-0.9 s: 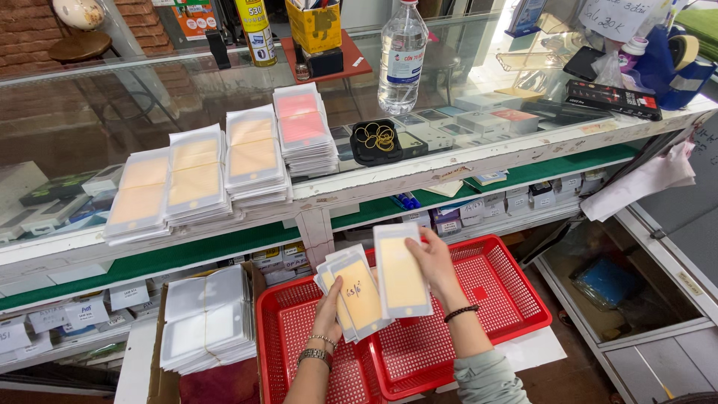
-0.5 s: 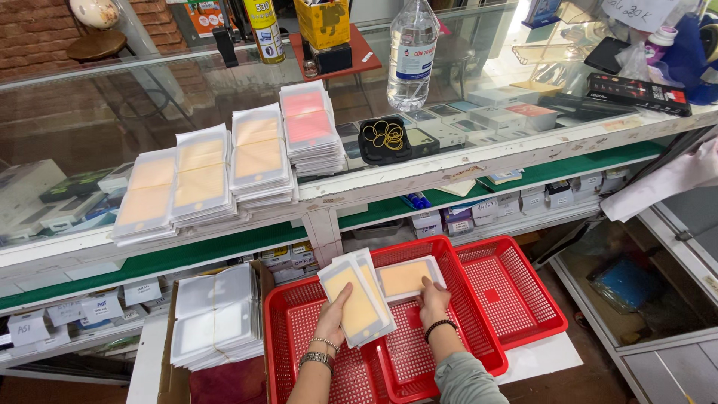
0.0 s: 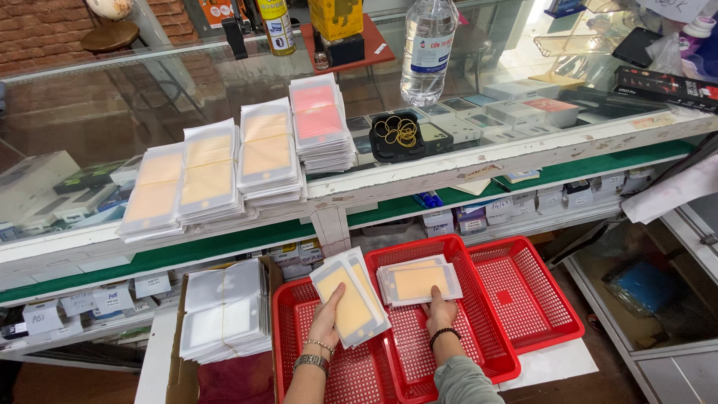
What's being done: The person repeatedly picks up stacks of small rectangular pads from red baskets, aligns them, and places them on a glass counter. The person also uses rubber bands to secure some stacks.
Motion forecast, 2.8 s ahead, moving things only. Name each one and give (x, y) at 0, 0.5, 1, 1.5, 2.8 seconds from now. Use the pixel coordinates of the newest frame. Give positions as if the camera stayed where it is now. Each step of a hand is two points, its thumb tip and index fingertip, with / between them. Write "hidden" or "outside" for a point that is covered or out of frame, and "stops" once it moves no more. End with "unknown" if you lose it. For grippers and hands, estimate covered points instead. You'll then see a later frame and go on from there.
stack of yellow pads in white sleeves: (349, 299) (372, 299) (355, 302) (353, 306) (442, 318)
thin stack of sleeved yellow pads: (420, 282) (438, 277) (416, 279) (406, 286) (406, 286)
left hand: (343, 284)/(349, 289) (342, 278)/(360, 281) (350, 284)/(356, 289) (343, 283)/(352, 290) (439, 330)/(433, 300)
right hand: (434, 280)/(437, 282) (408, 266)/(410, 258) (420, 275)/(421, 281) (450, 280)/(455, 275) (452, 326)/(455, 294)

